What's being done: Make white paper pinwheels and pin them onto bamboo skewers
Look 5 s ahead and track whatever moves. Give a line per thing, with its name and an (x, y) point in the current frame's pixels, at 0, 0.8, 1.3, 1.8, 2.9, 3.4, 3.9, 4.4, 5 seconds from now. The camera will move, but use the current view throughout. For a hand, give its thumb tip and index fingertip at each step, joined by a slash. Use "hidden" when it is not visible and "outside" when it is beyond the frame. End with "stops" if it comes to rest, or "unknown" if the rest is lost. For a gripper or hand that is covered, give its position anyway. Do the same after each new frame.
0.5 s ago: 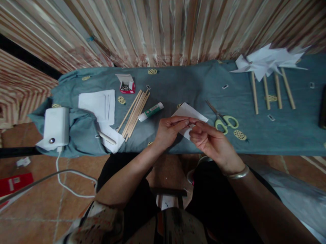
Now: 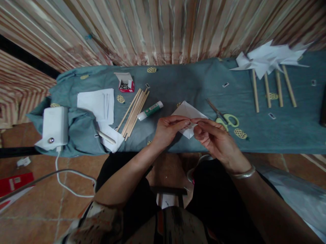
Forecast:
left hand: (191, 120)/(191, 121) (188, 135)/(186, 137) (189, 135)/(185, 138) (185, 135)/(183, 138) (185, 134)/(185, 134) (185, 129)/(187, 132) (184, 127)/(183, 128) (183, 123)/(182, 125) (183, 120)/(181, 122)
right hand: (198, 124)/(195, 122) (216, 117)/(214, 117) (217, 117)/(215, 118) (207, 120)/(203, 122) (207, 125)/(203, 124) (192, 129)/(190, 130) (189, 125)/(188, 127) (192, 123)/(190, 125) (192, 123)/(189, 123)

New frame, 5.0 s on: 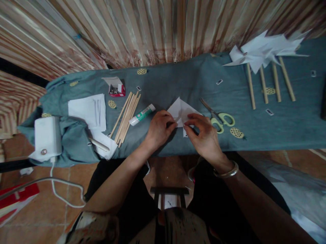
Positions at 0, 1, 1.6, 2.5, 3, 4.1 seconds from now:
white folded paper square: (182, 114) (181, 113) (181, 113) (177, 118) stops
left hand: (176, 122)/(175, 125) (176, 123)/(175, 125) (176, 124)/(175, 125) (165, 121)/(170, 120) (177, 133)/(175, 131) (176, 132)/(175, 133)
right hand: (186, 126)/(183, 126) (187, 127)/(177, 121) (186, 128)/(176, 122) (192, 124)/(186, 114) (192, 125)/(184, 119) (189, 131)/(184, 126)

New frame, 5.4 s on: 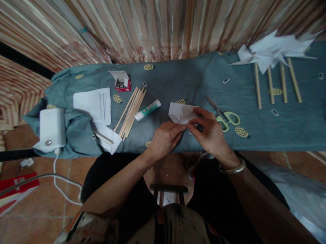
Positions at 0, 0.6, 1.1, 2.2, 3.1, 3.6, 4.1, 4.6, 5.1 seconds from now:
white folded paper square: (182, 115) (182, 115) (182, 115) (183, 114) (184, 116) (187, 118) (191, 120) (188, 117) (189, 120)
left hand: (182, 132)/(187, 127) (182, 133)/(186, 130) (181, 133)/(185, 130) (181, 132)/(184, 131) (171, 124)/(175, 124) (188, 137)/(183, 130) (188, 134)/(185, 131) (187, 132)/(185, 132) (187, 137)/(185, 136)
right hand: (189, 124)/(187, 127) (188, 125)/(186, 126) (187, 125)/(184, 126) (187, 129)/(177, 124) (197, 113)/(195, 106) (200, 121)/(200, 113) (203, 123)/(204, 115) (205, 127)/(196, 123) (196, 130)/(194, 130)

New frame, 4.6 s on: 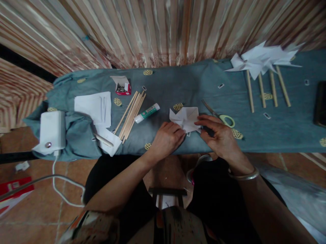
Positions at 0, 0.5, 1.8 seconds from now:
left hand: (185, 135)/(183, 134) (185, 139)/(183, 138) (186, 139)/(190, 136)
right hand: (202, 129)/(194, 125) (193, 132)/(191, 132) (192, 129)/(192, 132)

